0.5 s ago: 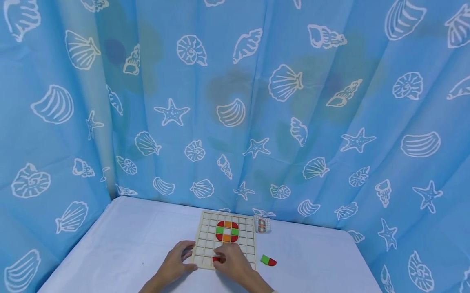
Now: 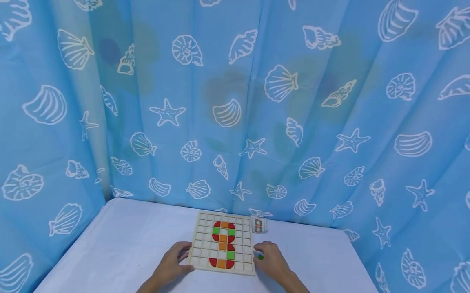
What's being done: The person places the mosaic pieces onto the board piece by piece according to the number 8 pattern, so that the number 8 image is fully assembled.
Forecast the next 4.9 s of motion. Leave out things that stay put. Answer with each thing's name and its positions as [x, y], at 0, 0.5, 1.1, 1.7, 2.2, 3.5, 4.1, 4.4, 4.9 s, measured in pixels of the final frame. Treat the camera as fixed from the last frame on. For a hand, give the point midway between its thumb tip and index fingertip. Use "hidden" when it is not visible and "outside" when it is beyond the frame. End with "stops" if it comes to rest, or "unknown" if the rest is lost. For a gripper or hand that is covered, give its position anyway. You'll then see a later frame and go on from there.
green square mosaic tile: [261, 257] [261, 258] [252, 252] [216, 252] stops
red quarter-circle mosaic tile: [269, 262] [269, 262] [269, 262] [269, 262] [269, 262] [269, 260] [268, 258] [265, 255] [233, 246]
right hand: [256, 249] [261, 253] [253, 247] [217, 247] [215, 246] [266, 255] [266, 253] [263, 250] [234, 242]

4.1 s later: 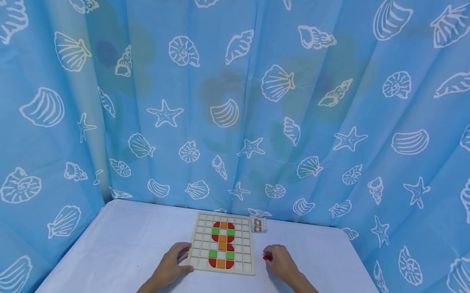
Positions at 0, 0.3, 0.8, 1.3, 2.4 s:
red quarter-circle mosaic tile: [267, 257] [264, 254] [232, 246] [214, 244] [215, 247]
right hand: [265, 253] [262, 250] [233, 242] [214, 240] [213, 243]

